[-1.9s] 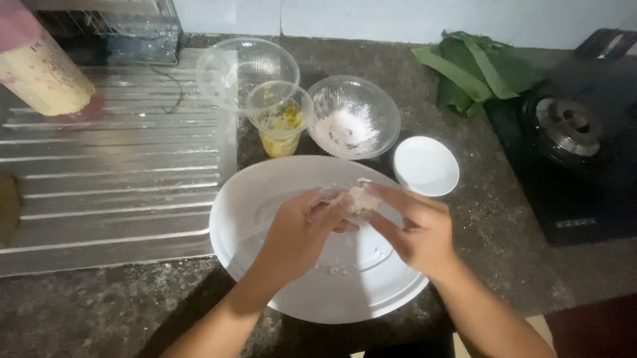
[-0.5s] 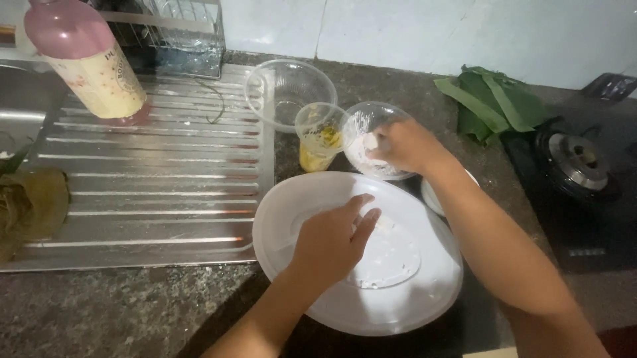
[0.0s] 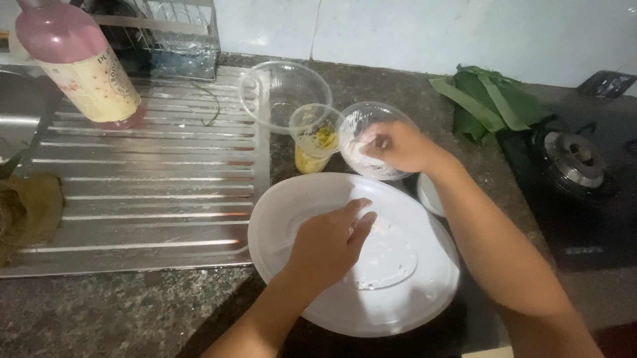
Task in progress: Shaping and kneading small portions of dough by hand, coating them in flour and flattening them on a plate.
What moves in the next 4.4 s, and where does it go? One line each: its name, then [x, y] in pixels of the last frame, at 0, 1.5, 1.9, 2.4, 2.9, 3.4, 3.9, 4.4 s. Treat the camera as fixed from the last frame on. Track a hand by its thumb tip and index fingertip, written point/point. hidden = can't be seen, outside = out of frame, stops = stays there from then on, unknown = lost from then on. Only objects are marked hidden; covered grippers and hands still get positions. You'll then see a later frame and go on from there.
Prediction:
small lump of white dough: [372, 145] [372, 144] [358, 151] [365, 154] [366, 148] [376, 144] [380, 142] [384, 148]
left hand: [371, 213]/[366, 207] [377, 216]/[376, 195] [399, 169]/[361, 138] [381, 172]/[359, 140] [392, 186]/[373, 158] [397, 232]/[394, 214] [387, 227]/[385, 213] [386, 226]/[384, 214]
right hand: [360, 150]/[359, 142] [378, 151]/[379, 145] [379, 158]/[375, 152] [363, 165]/[370, 173] [368, 145]/[365, 141] [375, 156]/[373, 137] [374, 144]/[375, 133] [384, 159]/[382, 153]

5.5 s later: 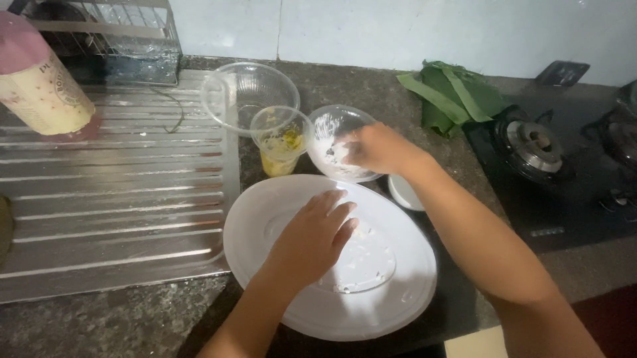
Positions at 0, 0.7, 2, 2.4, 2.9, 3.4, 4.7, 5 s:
small lump of white dough: [341, 151] [337, 143] [335, 136] [336, 136] [364, 143] [382, 193] [366, 210] [367, 206]
left hand: [354, 224]/[353, 208] [355, 222]/[356, 203] [349, 141]/[322, 135] [361, 137]/[331, 124] [349, 144]/[329, 134] [407, 227]/[364, 177] [357, 239]/[356, 186] [369, 228]/[356, 182]
right hand: [342, 165]/[340, 150] [339, 153]/[340, 144] [349, 143]/[351, 145] [344, 143]/[338, 144] [367, 136]/[358, 131] [395, 194]/[377, 177] [368, 205]/[358, 194] [375, 202]/[371, 211]

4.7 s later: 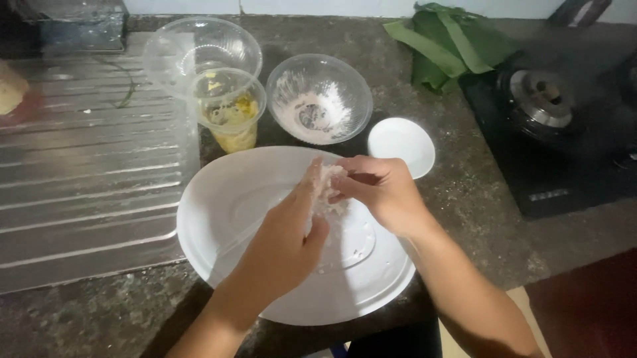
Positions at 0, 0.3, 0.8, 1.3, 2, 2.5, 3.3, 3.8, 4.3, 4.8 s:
small lump of white dough: [331, 185] [334, 180] [330, 187] [338, 183] [326, 174] [335, 187] [327, 185] [315, 185] [327, 189] [342, 186]
left hand: [319, 218]/[318, 157] [332, 206]/[317, 153] [317, 204]/[324, 174] [336, 211]/[337, 156] [318, 194]/[317, 163] [343, 205]/[331, 149] [321, 188]/[341, 175] [315, 189]/[321, 193] [313, 193]/[340, 199] [344, 217]/[334, 161]
right hand: [333, 179]/[323, 166] [342, 174]/[338, 185] [335, 185]/[324, 172] [345, 181]/[331, 169] [356, 177]/[330, 178] [338, 181]/[333, 164] [335, 184]/[328, 155] [313, 215]/[317, 154] [327, 210]/[326, 177] [339, 185]/[327, 162]

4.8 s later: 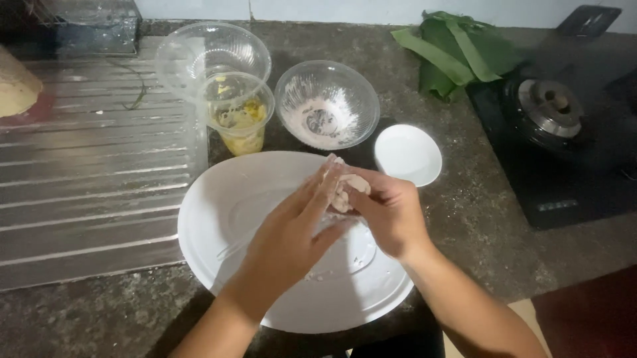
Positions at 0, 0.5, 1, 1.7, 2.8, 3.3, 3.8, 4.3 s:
small lump of white dough: [348, 192] [336, 193] [338, 186] [331, 187] [341, 201] [343, 193] [336, 189] [334, 199]
left hand: [351, 224]/[341, 167] [330, 200]/[334, 170] [321, 201]/[321, 158] [291, 192]/[312, 149] [336, 212]/[348, 187] [340, 211]/[346, 180] [317, 195]/[324, 160] [322, 202]/[327, 168]
right hand: [345, 190]/[334, 167] [332, 189]/[311, 169] [345, 180]/[335, 166] [318, 219]/[316, 175] [340, 192]/[321, 192] [347, 189]/[323, 180] [346, 189]/[322, 174] [346, 194]/[324, 175]

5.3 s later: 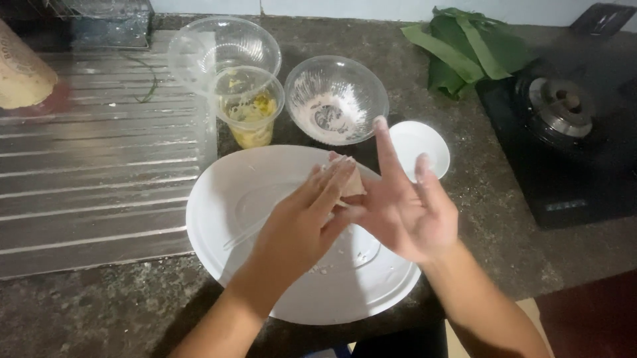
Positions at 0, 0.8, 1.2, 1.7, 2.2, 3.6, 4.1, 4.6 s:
small lump of white dough: [349, 180] [345, 184] [342, 181] [339, 193] [322, 174] [301, 163] [298, 161] [306, 164]
left hand: [359, 213]/[353, 165] [330, 181]/[363, 200] [336, 181]/[361, 179] [338, 185]/[352, 187] [325, 174]/[320, 199] [288, 160]/[290, 158] [293, 160]/[290, 156] [298, 161]/[289, 155]
right hand: [420, 159]/[372, 116] [342, 201]/[343, 171] [358, 181]/[343, 175] [341, 214]/[343, 172] [351, 196]/[346, 154] [331, 224]/[319, 210] [361, 232]/[345, 217] [368, 268]/[347, 247]

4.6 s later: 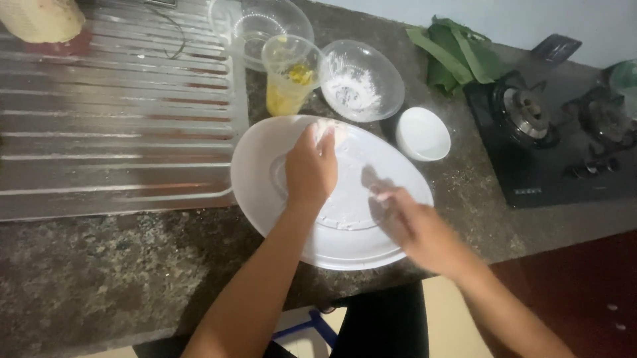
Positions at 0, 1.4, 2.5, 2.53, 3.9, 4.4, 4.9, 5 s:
small lump of white dough: [330, 134] [345, 130] [367, 131] [364, 130] [386, 151] [357, 147] hidden hidden
left hand: [327, 129]/[313, 126] [318, 140]/[326, 129] [378, 143]/[370, 142] [375, 143]/[369, 143] [380, 156]/[377, 183] [350, 122]/[374, 138] [323, 130]/[327, 134] [326, 125]/[325, 147]
right hand: [391, 222]/[373, 204] [426, 166]/[419, 146] [413, 140]/[398, 110] [416, 139]/[402, 113] [394, 165]/[391, 143] [367, 175]/[358, 140] [382, 190]/[372, 152] [396, 181]/[384, 148]

